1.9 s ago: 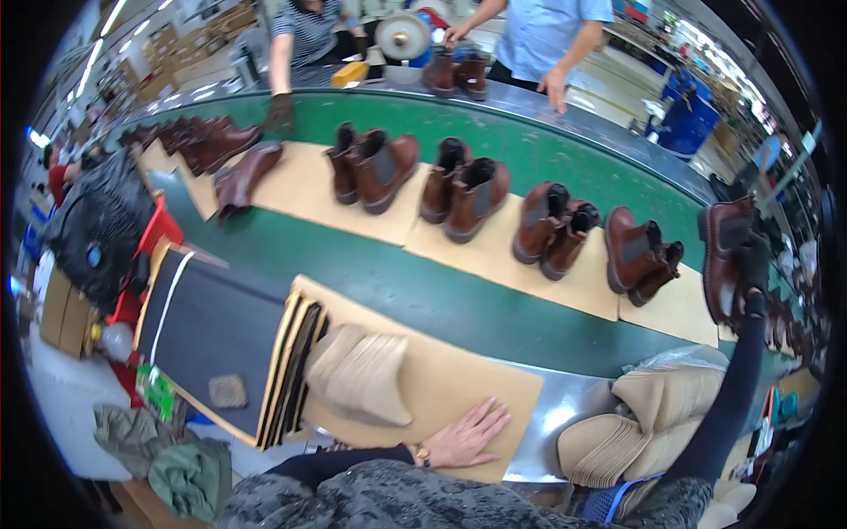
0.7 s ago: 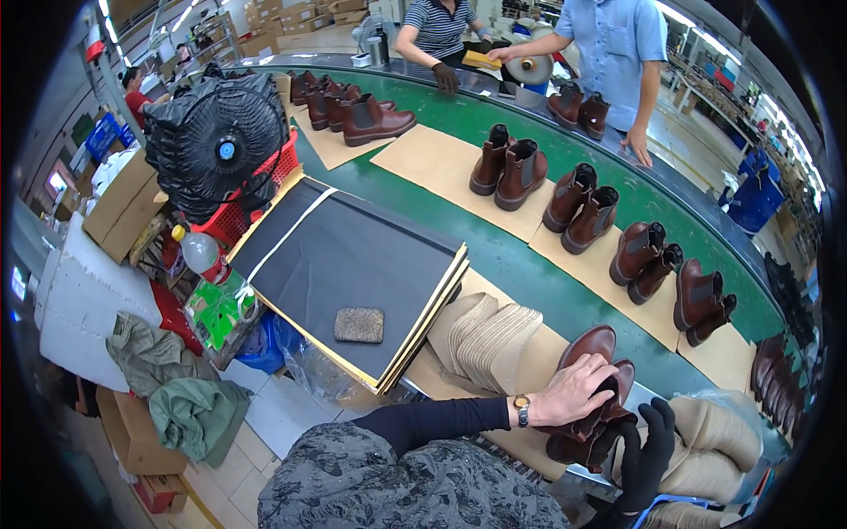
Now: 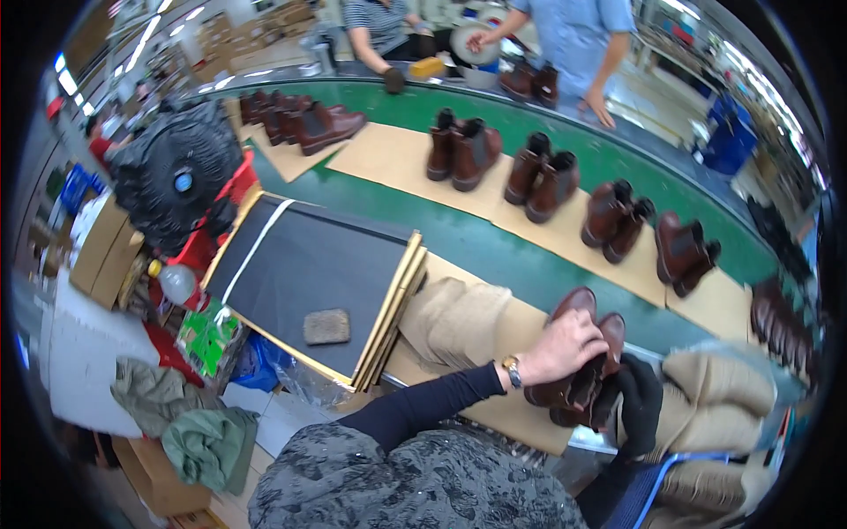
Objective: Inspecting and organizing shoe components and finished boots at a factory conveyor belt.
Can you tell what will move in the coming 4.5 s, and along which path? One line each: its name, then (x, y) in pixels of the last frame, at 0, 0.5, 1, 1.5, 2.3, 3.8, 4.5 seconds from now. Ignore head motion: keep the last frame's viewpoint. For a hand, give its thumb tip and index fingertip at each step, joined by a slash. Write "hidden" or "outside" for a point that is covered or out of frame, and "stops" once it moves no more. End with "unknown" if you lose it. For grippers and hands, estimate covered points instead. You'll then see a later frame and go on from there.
beige molded shoe insert: hidden hidden hidden hidden hidden (277, 258) (289, 275)
left hand: (599, 347)/(598, 341) (595, 326)/(577, 332) (592, 323)/(569, 335) (591, 320)/(570, 335) (546, 336)/(552, 320) (290, 294)/(293, 273) (318, 325)/(304, 303)
right hand: (625, 377)/(625, 360) (615, 354)/(611, 357) (615, 348)/(609, 349) (615, 349)/(608, 347) (620, 375)/(631, 366) (336, 353)/(319, 308) (363, 338)/(340, 321)

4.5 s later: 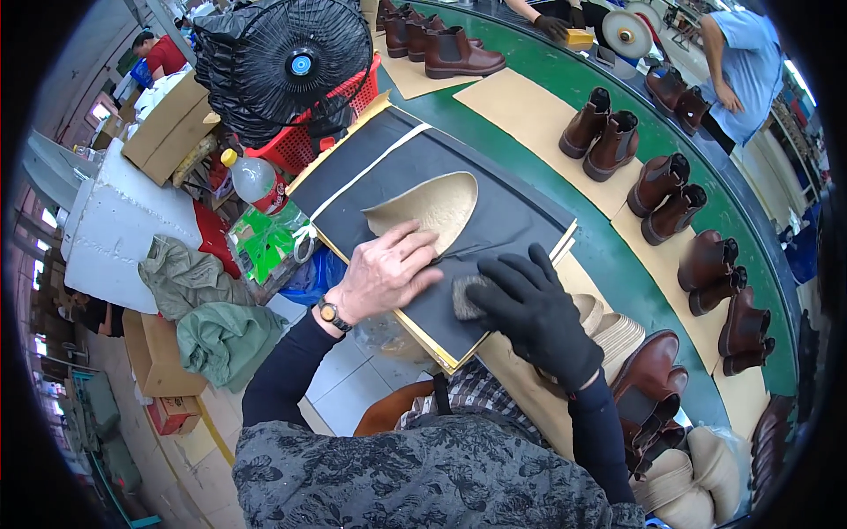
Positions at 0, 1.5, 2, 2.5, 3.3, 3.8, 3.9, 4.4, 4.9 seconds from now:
beige molded shoe insert: (426, 212) (414, 157) hidden hidden hidden hidden (679, 416) hidden hidden
black tissue paper sheet: (483, 231) (472, 181) (493, 184) (562, 241) (698, 397) (698, 384) (728, 390) (718, 395) (692, 342)
left hand: (440, 281)/(432, 251) (385, 162)/(383, 149) (421, 208)/(437, 166) (536, 327)/(558, 295) (698, 401)/(726, 346) (694, 384)/(736, 347) (682, 436)/(741, 320) (687, 444)/(726, 284) (719, 305)/(739, 243)
right hand: (492, 318)/(479, 293) (416, 218)/(420, 210) (419, 209)/(435, 198) (461, 328)/(544, 251) (671, 418)/(682, 379) (654, 410)/(675, 379) (678, 403)/(713, 379) (673, 441)/(723, 403) (604, 396)/(643, 340)

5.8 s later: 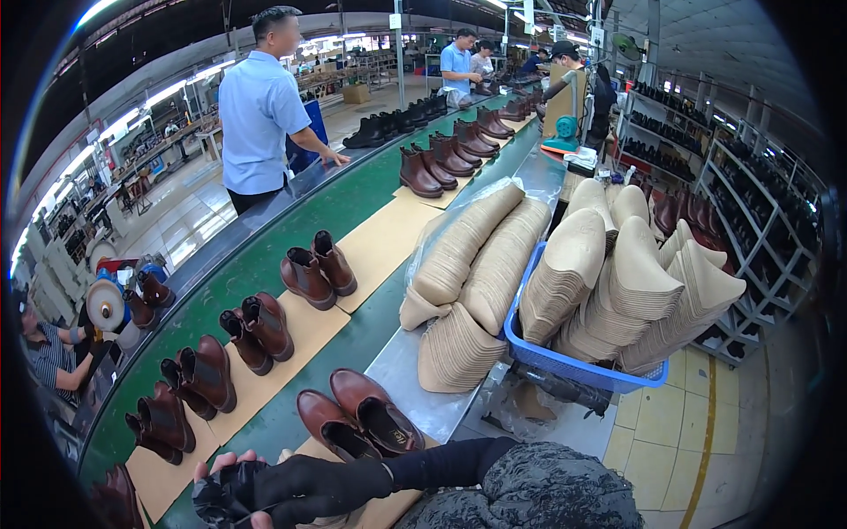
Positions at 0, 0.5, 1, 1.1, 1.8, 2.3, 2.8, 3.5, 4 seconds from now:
brown leather ankle boot: (333, 426) (333, 426) (333, 426) (333, 426) (333, 426) (355, 452) (358, 450) (297, 411) (313, 432)
black tissue paper sheet: (236, 492) (216, 505) (237, 493) (240, 491) (295, 450) (329, 388) (340, 381) (339, 432) (383, 425)
left hand: (256, 517)/(200, 463) outside/(167, 480) (250, 518)/(201, 466) (245, 526)/(193, 477) (319, 477)/(267, 445) (371, 406)/(375, 380) (368, 392)/(367, 374) (330, 419)/(328, 411) (336, 404)/(335, 405)
right hand: (293, 526)/(254, 509) outside/(237, 509) (292, 525)/(250, 504) (298, 523)/(252, 500) (347, 467)/(313, 413) (371, 412)/(360, 365) (375, 406)/(366, 360) (370, 449)/(365, 412) (416, 452)/(413, 424)

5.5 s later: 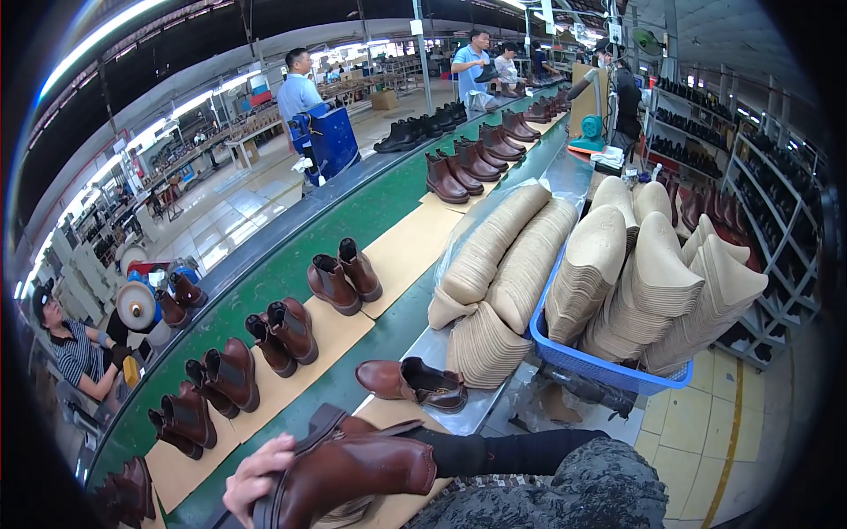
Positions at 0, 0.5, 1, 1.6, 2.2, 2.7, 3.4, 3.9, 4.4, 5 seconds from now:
brown leather ankle boot: (347, 469) (355, 486) (328, 491) (361, 505) (308, 486) (338, 483) (366, 423) (374, 430) stops
stack of beige shoe inserts: (323, 474) (323, 474) (323, 474) (323, 474) (323, 474) (323, 474) (323, 474) (324, 481) (305, 490) (314, 492)
left hand: outside/(261, 482) outside/(245, 527) outside/(230, 474) outside/(238, 524) outside/(182, 448) outside/(240, 415) (320, 424)/(307, 408) (387, 471)/(361, 455) (357, 489)/(355, 477) (406, 363)/(404, 351)
right hand: (388, 458)/(376, 438) (368, 477)/(358, 452) (315, 481)/(305, 452) (378, 492)/(360, 455) (398, 484)/(361, 462) (404, 474)/(371, 451) (395, 454)/(375, 447) (440, 380)/(431, 361) (430, 428)/(413, 421) (469, 353)/(485, 316)

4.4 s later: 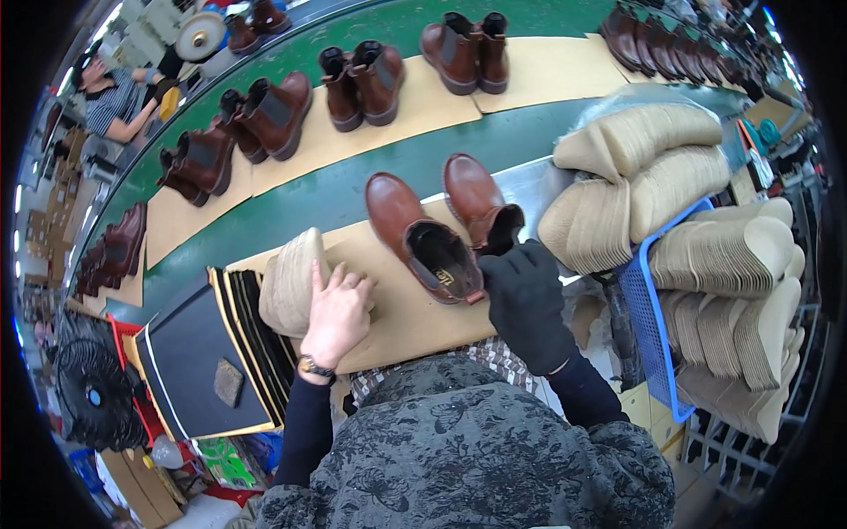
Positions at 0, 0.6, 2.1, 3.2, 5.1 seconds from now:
brown leather ankle boot: (482, 212) (493, 228) stops
beige molded shoe insert: hidden (583, 212) (593, 141) (179, 374) (134, 367)
black tissue paper sheet: (188, 364) (188, 364) (188, 364) (188, 364) (169, 304)
left hand: (363, 303)/(367, 286) (534, 193)/(538, 175) (525, 97)/(541, 97) (224, 398)/(207, 376) (171, 352)/(143, 320)
right hand: (497, 284)/(486, 265) (578, 219)/(618, 195) (609, 280)/(645, 190) (249, 386)/(219, 377) (230, 421)/(177, 336)

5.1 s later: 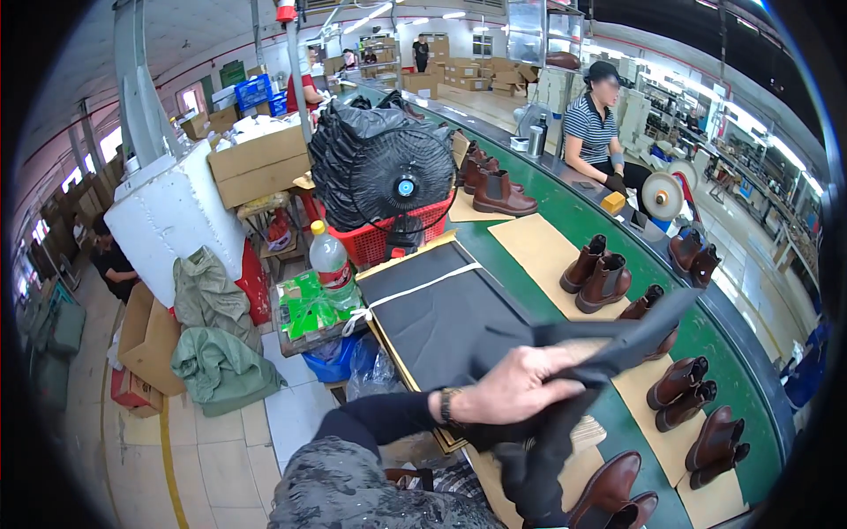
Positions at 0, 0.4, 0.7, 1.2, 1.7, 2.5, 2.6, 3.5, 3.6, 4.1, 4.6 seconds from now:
brown leather ankle boot: (638, 512) (638, 512) (638, 512) (638, 512) (638, 512) (638, 512) (638, 512) (638, 512) outside outside outside
black tissue paper sheet: (596, 370) (646, 459) (601, 515) (644, 478) (670, 466) (651, 494) (655, 499) outside outside outside outside
left hand: (570, 385)/(589, 349) (622, 468)/(649, 449) (647, 501)/(689, 464) (628, 506)/(676, 421) (668, 382)/(686, 368) (662, 492)/(687, 430) (661, 505)/(711, 419) (680, 522)/(676, 523) outside outside outside
right hand: (506, 439)/(575, 383) (619, 439)/(653, 401) (614, 477)/(642, 443) (623, 484)/(649, 465) (539, 511)/(555, 494) (636, 508)/(636, 480) (680, 501)/(667, 471) outside unknown

